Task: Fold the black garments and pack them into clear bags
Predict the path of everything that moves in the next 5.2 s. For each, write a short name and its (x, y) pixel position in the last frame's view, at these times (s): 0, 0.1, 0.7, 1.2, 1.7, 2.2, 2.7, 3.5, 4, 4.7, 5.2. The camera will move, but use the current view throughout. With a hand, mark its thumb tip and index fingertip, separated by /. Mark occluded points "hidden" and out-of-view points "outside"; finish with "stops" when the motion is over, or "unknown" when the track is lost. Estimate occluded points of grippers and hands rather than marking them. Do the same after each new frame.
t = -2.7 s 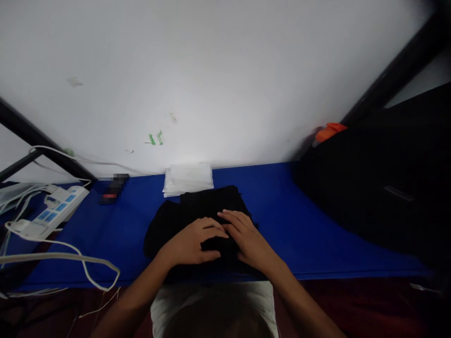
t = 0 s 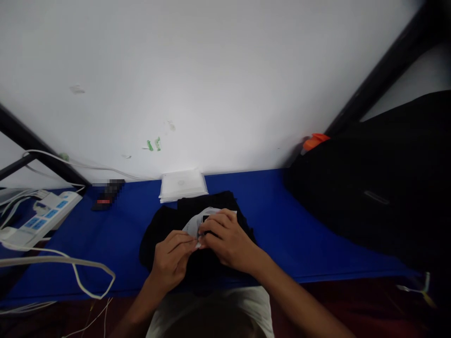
black garment: hidden hidden hidden (203, 243) (203, 243) (200, 247) (205, 226) (196, 224) (194, 225) (187, 225) (196, 230)
clear printed plastic bag: (206, 223) (205, 224) (196, 224) (225, 185) (230, 178) stops
left hand: (191, 245)/(200, 246) (190, 244)/(198, 246) (164, 237)/(168, 239) (182, 247)/(176, 221) (171, 284)/(177, 258) (154, 260)/(158, 263) (184, 202)/(185, 197) (163, 225)/(162, 210) (159, 239)/(164, 239) (143, 223)/(134, 222) (166, 226)/(166, 218)
right hand: (203, 239)/(201, 243) (201, 239)/(201, 243) (228, 220)/(226, 223) (234, 191)/(216, 178) (231, 227)/(222, 213) (245, 248)/(239, 247) (224, 195)/(220, 194) (222, 225)/(212, 225) (210, 216)/(198, 205) (226, 232)/(219, 217) (223, 236)/(216, 223)

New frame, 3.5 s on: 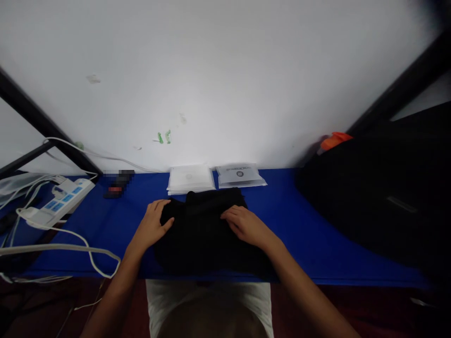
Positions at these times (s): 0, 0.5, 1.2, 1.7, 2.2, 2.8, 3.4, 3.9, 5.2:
black garment: (203, 218) (201, 219) (194, 218) (203, 223) (203, 224) (220, 226) (224, 233) (223, 235) (223, 239)
clear printed plastic bag: (191, 178) (191, 178) (191, 178) (191, 178) (191, 178) (191, 178) (191, 178) (193, 178) (216, 211)
left hand: (171, 216)/(171, 201) (167, 229)/(171, 229) (153, 212)/(144, 211) (174, 217)/(174, 209) (181, 227)/(173, 227) (215, 236)/(216, 219) (188, 188)/(191, 188) (183, 187)/(185, 187) (200, 243)/(227, 224)
right hand: (230, 220)/(219, 220) (217, 210)/(205, 199) (233, 227)/(226, 212) (230, 231)/(223, 218) (230, 230)/(226, 216) (235, 229)/(227, 218) (238, 243)/(223, 235) (235, 252)/(212, 225) (237, 251)/(215, 236)

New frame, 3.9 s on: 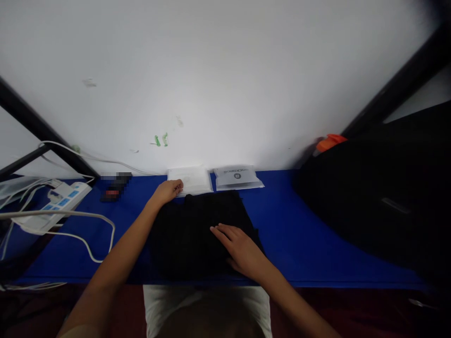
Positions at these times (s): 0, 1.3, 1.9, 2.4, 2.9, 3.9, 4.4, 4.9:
black garment: (220, 238) (220, 242) (219, 237) (219, 234) (223, 224) hidden hidden hidden
clear printed plastic bag: (190, 180) (212, 214) (212, 213) (215, 219) (212, 222) (206, 231) (236, 171) (237, 172)
left hand: (180, 190)/(182, 190) (197, 247)/(223, 227) (204, 257)/(229, 221) (199, 245)/(215, 235) (196, 237)/(205, 241) (190, 242)/(196, 241) (181, 274)/(186, 250) (166, 268)/(170, 267)
right hand: (233, 255)/(209, 229) (233, 254)/(212, 239) unknown

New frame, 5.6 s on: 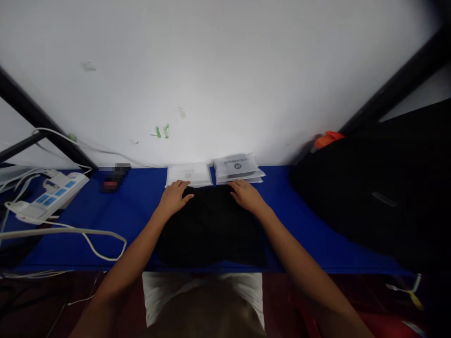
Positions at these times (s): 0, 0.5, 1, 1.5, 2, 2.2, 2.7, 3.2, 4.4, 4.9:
black garment: (210, 211) (209, 221) (204, 215) (199, 217) (195, 213) (205, 215) (204, 219) (222, 221) (224, 227) (216, 226)
clear printed plastic bag: (189, 175) (189, 175) (189, 175) (189, 175) (189, 175) (189, 175) (189, 175) (189, 175) (186, 178) (202, 201)
left hand: (190, 194)/(189, 186) (184, 231)/(188, 229) (164, 210)/(166, 213) (165, 226)/(159, 213) (153, 204)/(139, 197) (181, 210)/(162, 193) (183, 225)/(170, 219) (208, 230)/(210, 217) (177, 188)/(186, 182) (194, 233)/(214, 213)
right hand: (233, 192)/(227, 186) (249, 224)/(243, 225) (237, 220)/(231, 218) (238, 221)/(233, 218) (240, 220)/(237, 214) (239, 220)/(236, 214) (240, 218)/(237, 214) (241, 219)/(238, 215) (243, 244)/(217, 221) (216, 230)/(206, 212)

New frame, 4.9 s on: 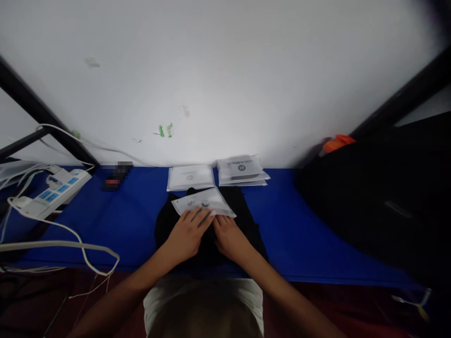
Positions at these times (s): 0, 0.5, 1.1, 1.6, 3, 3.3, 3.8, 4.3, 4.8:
black garment: (217, 228) (219, 222) (221, 213) hidden hidden hidden hidden hidden hidden
black garment: hidden hidden hidden hidden (202, 236) (205, 223) (210, 224) (203, 223) (199, 224)
clear printed plastic bag: (204, 203) (211, 214) (212, 210) (203, 220) (248, 164) stops
left hand: (195, 235)/(216, 215) (196, 238)/(212, 228) (188, 225)/(193, 231) (190, 237)/(196, 242) (165, 247)/(167, 247) (173, 201)/(175, 194) (178, 211)/(182, 211) (162, 207)/(163, 208) (165, 227)/(163, 217)

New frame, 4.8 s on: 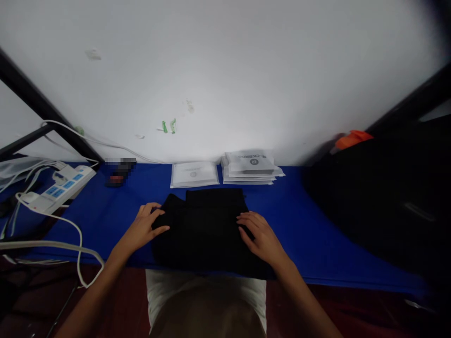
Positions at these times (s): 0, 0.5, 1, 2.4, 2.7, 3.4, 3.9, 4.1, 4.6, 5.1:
black garment: (203, 223) (200, 218) (204, 223) (229, 231) (231, 231) (220, 226) (216, 223) (215, 222) hidden hidden
clear printed plastic bag: (195, 174) (195, 174) (195, 174) (195, 173) (193, 174) (209, 200) (215, 214) (213, 212) (200, 210) (215, 197)
left hand: (168, 225)/(166, 215) (168, 203)/(158, 190) (180, 222)/(168, 216) (186, 186)/(189, 186) (181, 183)/(189, 184) (195, 232)/(218, 214) (197, 237)/(213, 229) (190, 231)/(198, 231) (178, 225)/(185, 228) (188, 237)/(189, 226)
right hand: (241, 228)/(236, 224) (235, 236)/(229, 226) (236, 235)/(230, 226) (249, 247)/(231, 232) (252, 248)/(224, 221) (224, 234)/(213, 212) unknown

